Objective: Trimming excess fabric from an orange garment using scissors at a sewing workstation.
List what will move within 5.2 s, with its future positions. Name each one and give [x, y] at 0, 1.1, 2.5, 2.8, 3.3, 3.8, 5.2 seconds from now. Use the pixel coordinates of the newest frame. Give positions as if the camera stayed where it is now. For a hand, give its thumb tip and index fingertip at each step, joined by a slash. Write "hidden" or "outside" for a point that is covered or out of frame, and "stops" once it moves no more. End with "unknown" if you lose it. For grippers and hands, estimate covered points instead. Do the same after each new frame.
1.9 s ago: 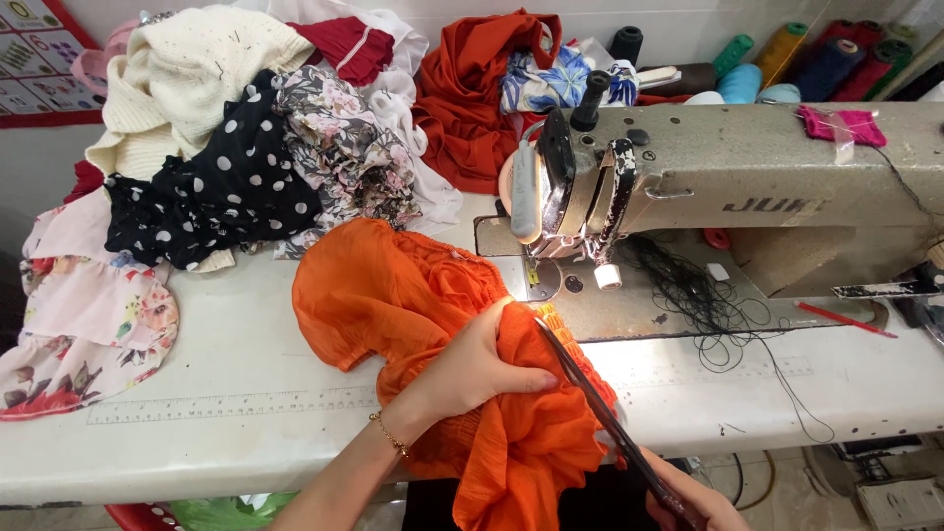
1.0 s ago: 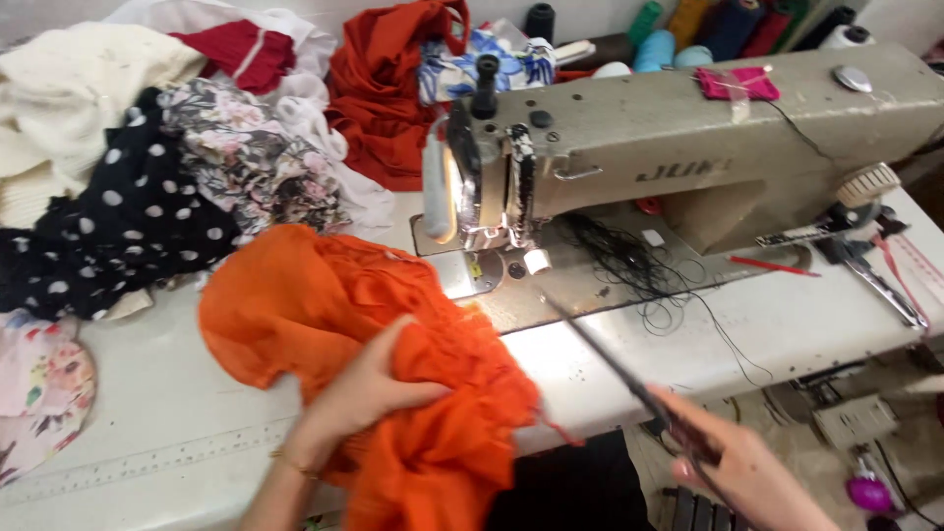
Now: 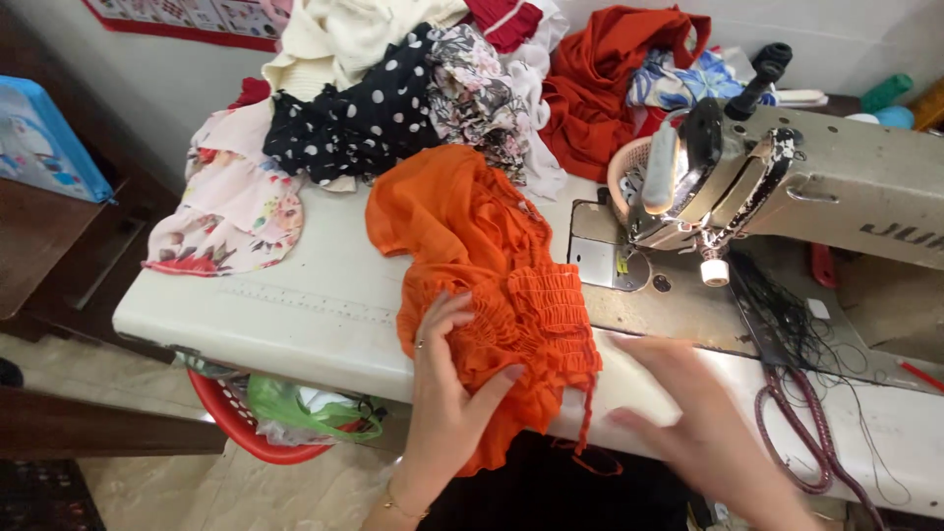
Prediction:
orange garment: [484, 295] [467, 332] [461, 315] [461, 314] [465, 307] [464, 307] [456, 312]
large dark scissors: [774, 361] [774, 361] [774, 361] [805, 376] hidden hidden [649, 458]
left hand: [517, 366]/[469, 317] [360, 342]/[376, 320] [605, 309]/[590, 279] [605, 305]/[588, 274] [604, 297]/[587, 271] [602, 295]/[582, 269] [608, 311]/[595, 273]
right hand: [608, 416]/[610, 334] [467, 318]/[468, 286] [783, 418]/[805, 378] [811, 440]/[835, 411] unknown

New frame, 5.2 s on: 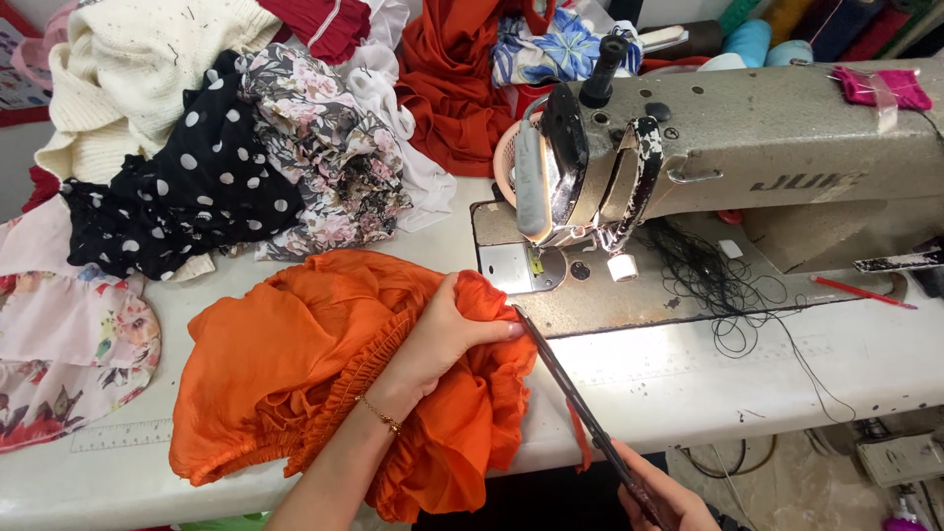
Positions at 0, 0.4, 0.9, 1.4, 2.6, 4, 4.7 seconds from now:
right hand: [625, 515]/[614, 445] [641, 515]/[626, 453] [646, 498]/[629, 450] stops

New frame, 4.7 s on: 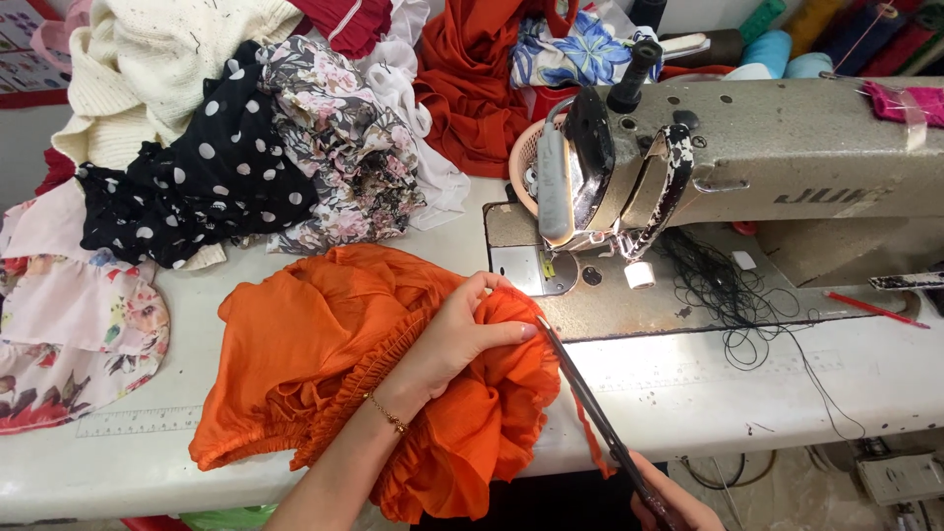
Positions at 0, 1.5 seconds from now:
left hand: [528, 327]/[522, 296] [537, 346]/[530, 311]

